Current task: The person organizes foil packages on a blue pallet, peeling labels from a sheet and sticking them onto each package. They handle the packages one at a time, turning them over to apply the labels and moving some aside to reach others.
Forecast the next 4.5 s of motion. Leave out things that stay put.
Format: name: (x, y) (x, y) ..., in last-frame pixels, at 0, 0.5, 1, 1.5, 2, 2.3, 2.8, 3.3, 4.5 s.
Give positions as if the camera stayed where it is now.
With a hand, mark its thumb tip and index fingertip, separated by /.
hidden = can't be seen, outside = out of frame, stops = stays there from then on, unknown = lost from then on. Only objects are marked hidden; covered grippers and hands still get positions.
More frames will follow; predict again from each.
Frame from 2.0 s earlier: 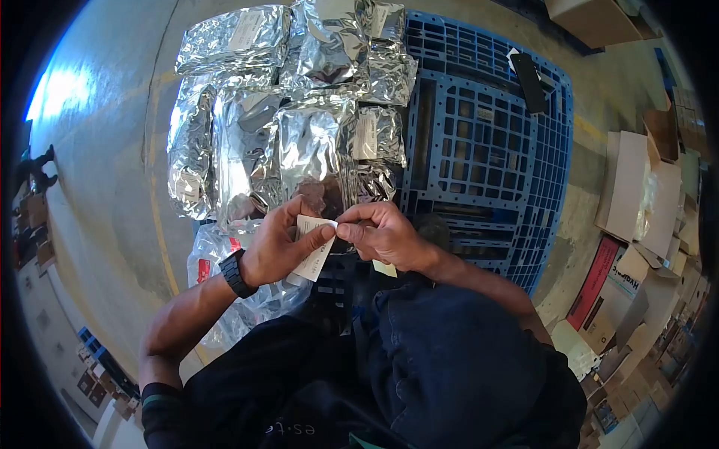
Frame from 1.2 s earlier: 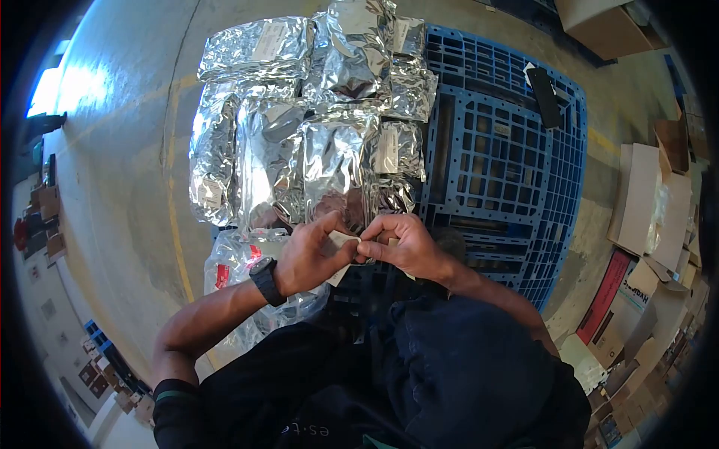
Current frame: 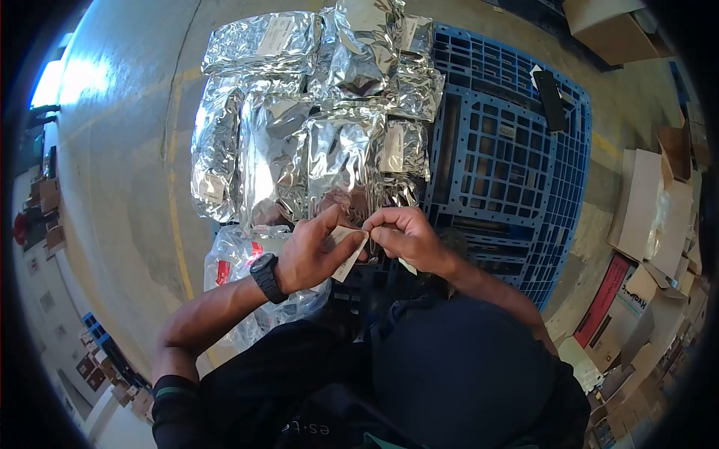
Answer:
white printed label: (349, 251) (345, 233) (306, 188) (298, 271) (348, 207) (340, 242) (341, 224) (338, 223) (329, 224)
white printed label: hidden hidden hidden hidden (275, 232) hidden hidden hidden (321, 245)
yellow label backing papers: (408, 266) (394, 224) (443, 197) (396, 290) (375, 250) (384, 270) (377, 257) (376, 261) (368, 280)
left hand: (360, 239)/(346, 233) (339, 220)/(323, 202) (272, 202)/(258, 197) (270, 260)/(260, 247) (340, 279)/(346, 266) (327, 242)/(316, 237) (322, 225)/(316, 214) (311, 218)/(306, 195) (331, 253)/(327, 241)
right hand: (374, 234)/(368, 237) (368, 219)/(368, 218) (457, 160)/(440, 162) (351, 276)/(347, 282) (349, 208)/(346, 215) (347, 249)/(356, 238) (351, 228)/(375, 230) (359, 245)/(348, 230) (341, 253)/(343, 248)

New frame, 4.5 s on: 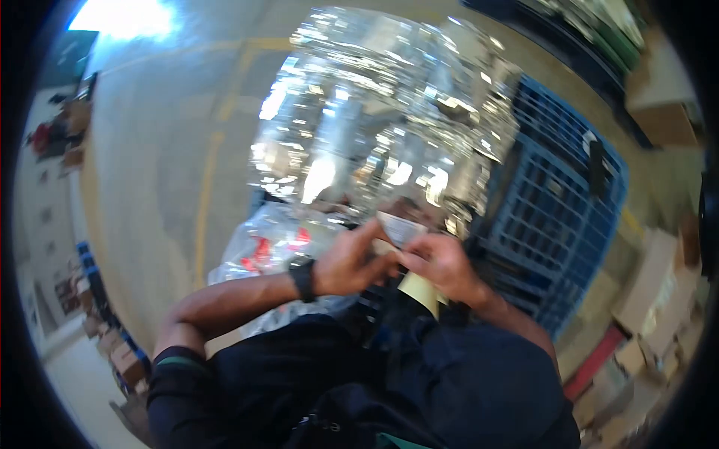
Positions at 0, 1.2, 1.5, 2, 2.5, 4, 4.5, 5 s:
white printed label: (384, 247) (388, 247) (391, 251) (379, 245) (394, 201) (314, 173) (334, 188) hidden
yellow label backing papers: (419, 291) (414, 283) (409, 287) (415, 289) (432, 258) (368, 205) hidden hidden
left hand: (394, 258)/(392, 245) (388, 259)/(384, 251) (398, 262)/(390, 249) (393, 254)/(385, 245) (374, 207)/(361, 191) (277, 175)/(261, 149) (307, 180)/(310, 170) (297, 206)/(315, 170)
right hand: (403, 260)/(402, 256) (402, 248)/(403, 253) (402, 257)/(403, 253) (399, 254)/(389, 252) (449, 220)/(439, 219) (325, 165)/(336, 181) (347, 189)/(364, 198) (328, 211)/(327, 186)

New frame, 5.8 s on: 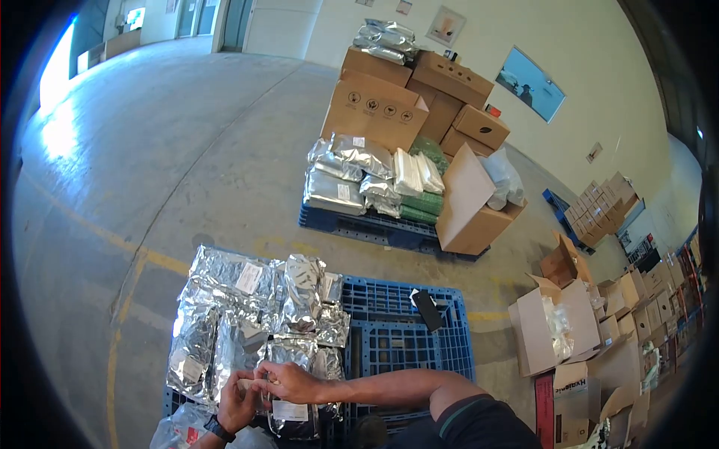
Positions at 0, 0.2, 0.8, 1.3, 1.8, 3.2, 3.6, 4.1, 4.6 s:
white printed label: (252, 385) (248, 382) (252, 387) (257, 391) (256, 394) (240, 353) (233, 345) (250, 354) (276, 386)
yellow label backing papers: hidden hidden hidden hidden hidden (299, 383) (297, 419) (289, 394) (313, 377)
left hand: (259, 386)/(251, 374) (254, 382)/(250, 383) (254, 389)/(250, 390) (261, 396)/(255, 391) (270, 398)/(255, 388) (223, 369)/(220, 360) (242, 369)/(229, 355) (251, 374)/(239, 363) (252, 383)/(249, 378)
right hand: (256, 385)/(260, 380) (257, 383)/(261, 377) (259, 388)/(261, 385) (267, 394)/(267, 390) (266, 394)/(267, 395) (279, 366)/(288, 368) (280, 397)/(280, 412) (280, 377)/(289, 371) (273, 352)/(271, 371)

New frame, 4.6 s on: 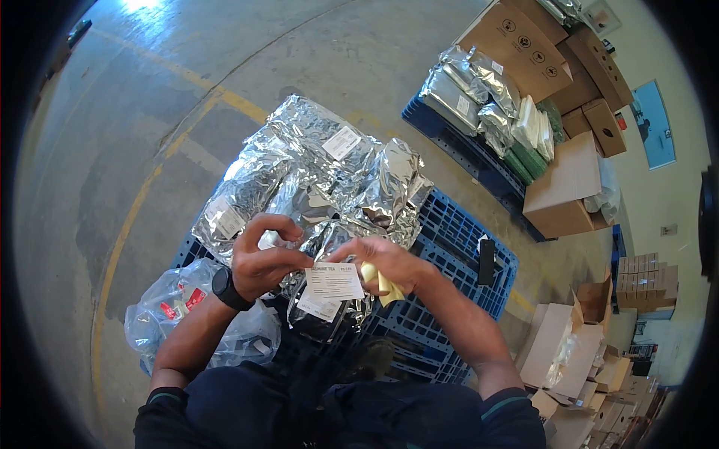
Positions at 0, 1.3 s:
white printed label: (335, 281) (399, 165)
left hand: (306, 267)/(308, 260) (286, 267)/(296, 263)
right hand: (351, 237)/(333, 258) (405, 172)/(408, 164)

